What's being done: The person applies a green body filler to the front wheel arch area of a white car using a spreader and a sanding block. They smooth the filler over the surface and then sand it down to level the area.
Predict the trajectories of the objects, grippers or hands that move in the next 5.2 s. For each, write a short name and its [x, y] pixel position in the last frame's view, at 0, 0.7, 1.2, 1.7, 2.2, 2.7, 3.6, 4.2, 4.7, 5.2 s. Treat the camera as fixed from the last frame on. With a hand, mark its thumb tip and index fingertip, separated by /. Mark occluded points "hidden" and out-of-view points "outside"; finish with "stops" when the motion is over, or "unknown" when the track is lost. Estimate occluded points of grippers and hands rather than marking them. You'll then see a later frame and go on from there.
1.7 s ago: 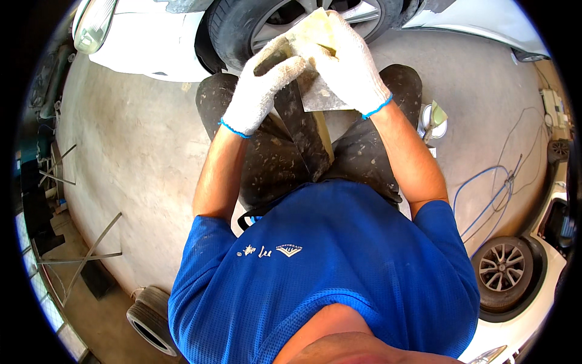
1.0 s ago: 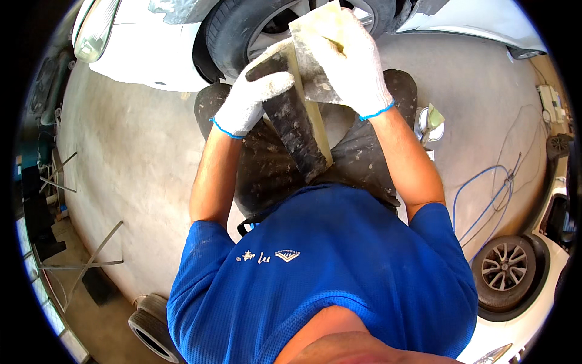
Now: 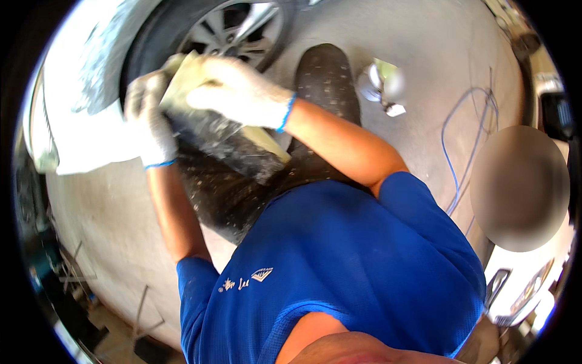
long dark metal spreader blade: [232, 144] [181, 92] [179, 82] [228, 109] [237, 111] [220, 111] stops
small rectangular metal spreader: [189, 86] [226, 50] [306, 82] [397, 117] [388, 103] [386, 82] [244, 105] [220, 94] [105, 50] [92, 101]
triangular putty knife: [385, 75] [385, 75] [385, 75] [385, 75] [385, 75] [325, 62] [200, 63] [243, 43] [246, 63] [273, 67]
left hand: [155, 78]/[162, 71] [136, 63]/[134, 58] [139, 64]/[136, 63] [206, 94]/[201, 93] [232, 105]/[223, 103] [344, 27]/[334, 16] [192, 130]/[169, 108] [189, 120]/[162, 101] [215, 127]/[203, 105] [226, 130]/[220, 109]
right hand: [195, 98]/[185, 91] [236, 39]/[237, 37] [312, 63]/[303, 57] [404, 106]/[400, 102] [388, 97]/[385, 91] [401, 72]/[389, 49] [240, 74]/[223, 79] [188, 57]/[181, 63] [104, 39]/[93, 34] [106, 89]/[90, 109]

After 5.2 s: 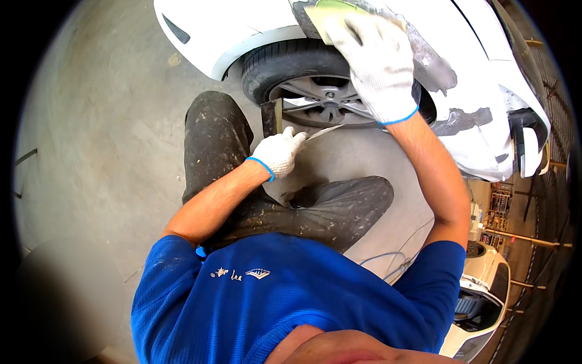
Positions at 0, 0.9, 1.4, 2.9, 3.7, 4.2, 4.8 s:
long dark metal spreader blade: [272, 118] [272, 118] [272, 118] [272, 118] [272, 118] [272, 118] [282, 130]
small rectangular metal spreader: [335, 22] [356, 27] [390, 30] [429, 138] [381, 211] [342, 219] [379, 203]
triangular putty knife: [322, 133] [311, 141] [308, 140] [356, 105] [392, 212] [366, 207] [366, 207]
left hand: [291, 153]/[302, 135] [287, 156]/[298, 140] [285, 158]/[297, 143] [354, 140]/[348, 124] [322, 132]/[317, 130] [252, 135]/[245, 139] [263, 115]/[256, 114]
right hand: [349, 43]/[325, 20] [371, 51]/[350, 24] [395, 54]/[382, 27] [409, 152]/[407, 144] [380, 215]/[381, 206] [348, 220]/[346, 217] [370, 205]/[374, 199]

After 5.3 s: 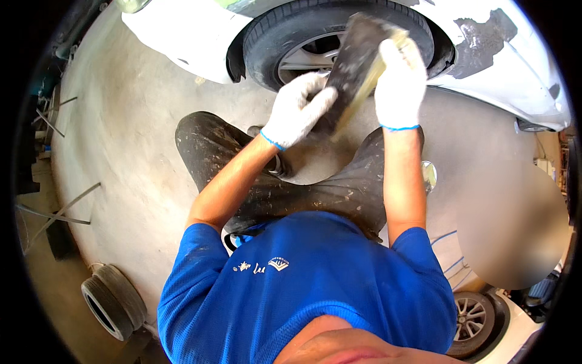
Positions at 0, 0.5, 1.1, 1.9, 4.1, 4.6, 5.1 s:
long dark metal spreader blade: [355, 75] [312, 26] outside outside [275, 15] [229, 1] outside
left hand: [333, 95]/[332, 90] [287, 89]/[282, 82] [202, 13]/outside [212, 4]/outside unknown
right hand: [386, 46]/[385, 35] [311, 152]/[308, 146] outside outside outside outside outside

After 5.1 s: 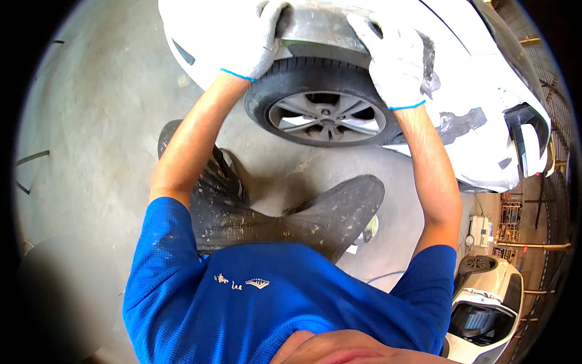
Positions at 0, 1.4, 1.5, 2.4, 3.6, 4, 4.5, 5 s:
long dark metal spreader blade: [320, 25] [330, 70] [329, 70] [339, 84] [320, 47] [314, 35] [329, 79] [309, 32]
left hand: [278, 25]/[290, 1] [277, 83]/[300, 61] [278, 80]/[304, 59] [295, 86]/[318, 69] [271, 43]/[305, 21] [269, 26]/[304, 1] [289, 84]/[306, 68] [262, 22]/outside
right hand: [377, 44]/[356, 21] [362, 92]/[344, 72] [362, 89]/[344, 69] [379, 99]/[357, 83] [365, 60]/[339, 39] [365, 41]/[337, 17] [362, 93]/[342, 76] [359, 42]/[331, 16]

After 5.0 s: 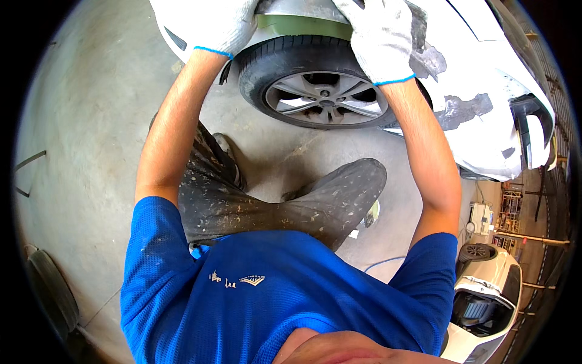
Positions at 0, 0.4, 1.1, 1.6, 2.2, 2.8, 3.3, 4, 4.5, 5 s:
long dark metal spreader blade: [305, 8] [305, 16] [330, 5] [330, 4] [341, 49] [343, 19] [334, 13] [344, 59] [340, 28] [340, 7]
left hand: [253, 0]/outside [254, 17]/outside unknown
right hand: [359, 19]/outside [364, 26]/outside [384, 29]/[357, 1] [386, 29]/outside [386, 65]/[359, 46] [398, 44]/[364, 12] unknown

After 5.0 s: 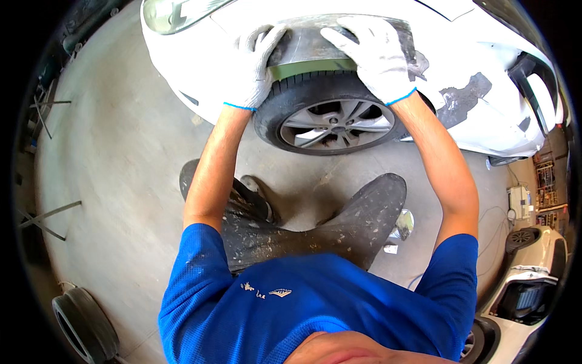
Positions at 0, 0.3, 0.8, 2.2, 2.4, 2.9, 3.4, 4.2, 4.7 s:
long dark metal spreader blade: [311, 42] [309, 46] [315, 67] [306, 68] [321, 82] [312, 53] [306, 37] [337, 89] [318, 51]
left hand: [265, 59]/[286, 32] [256, 60]/[281, 34] [270, 85]/[292, 58] [263, 71]/[286, 48] [282, 93]/[299, 74] [274, 67]/[287, 45] [271, 50]/[283, 29] [307, 101]/[319, 87] [277, 62]/[292, 40]
right hand: [356, 49]/[327, 33] [344, 49]/[324, 32] [348, 72]/[327, 57] [347, 67]/[324, 50] [353, 85]/[333, 72] [359, 65]/[329, 45] [355, 43]/[323, 29] [372, 96]/[349, 87] [369, 54]/[334, 41]

